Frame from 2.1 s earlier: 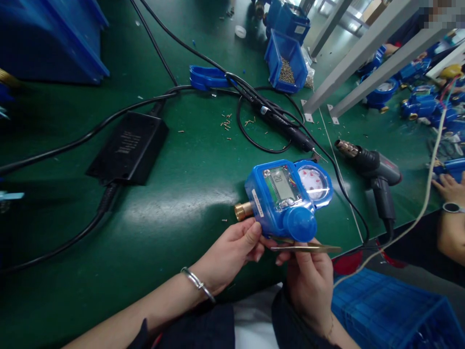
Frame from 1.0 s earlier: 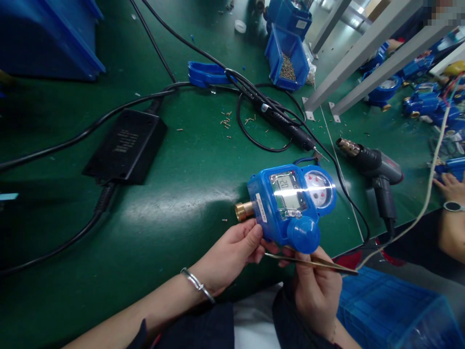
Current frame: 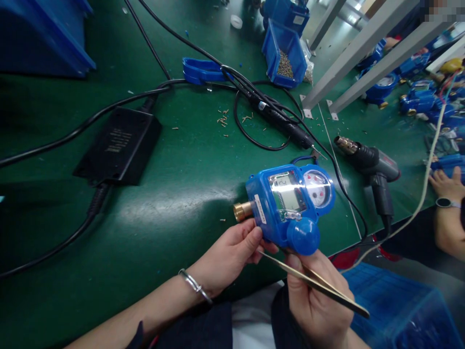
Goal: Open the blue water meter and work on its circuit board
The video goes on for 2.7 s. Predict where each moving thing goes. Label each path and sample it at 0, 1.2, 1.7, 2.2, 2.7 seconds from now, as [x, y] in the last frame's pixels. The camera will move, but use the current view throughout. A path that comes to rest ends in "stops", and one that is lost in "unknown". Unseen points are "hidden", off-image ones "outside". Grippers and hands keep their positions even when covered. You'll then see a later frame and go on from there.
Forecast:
metal tweezers: [316, 284] hidden [300, 261] [313, 277] [314, 285]

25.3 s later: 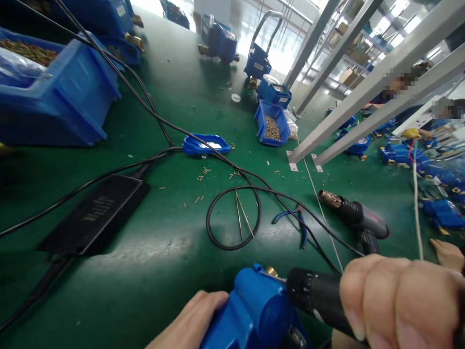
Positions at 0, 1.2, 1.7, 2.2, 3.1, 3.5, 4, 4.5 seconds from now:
blue water meter: hidden hidden hidden hidden [269, 319] [278, 317] [284, 328] outside
black electric screwdriver: [356, 305] hidden hidden [267, 202] [268, 222] stops

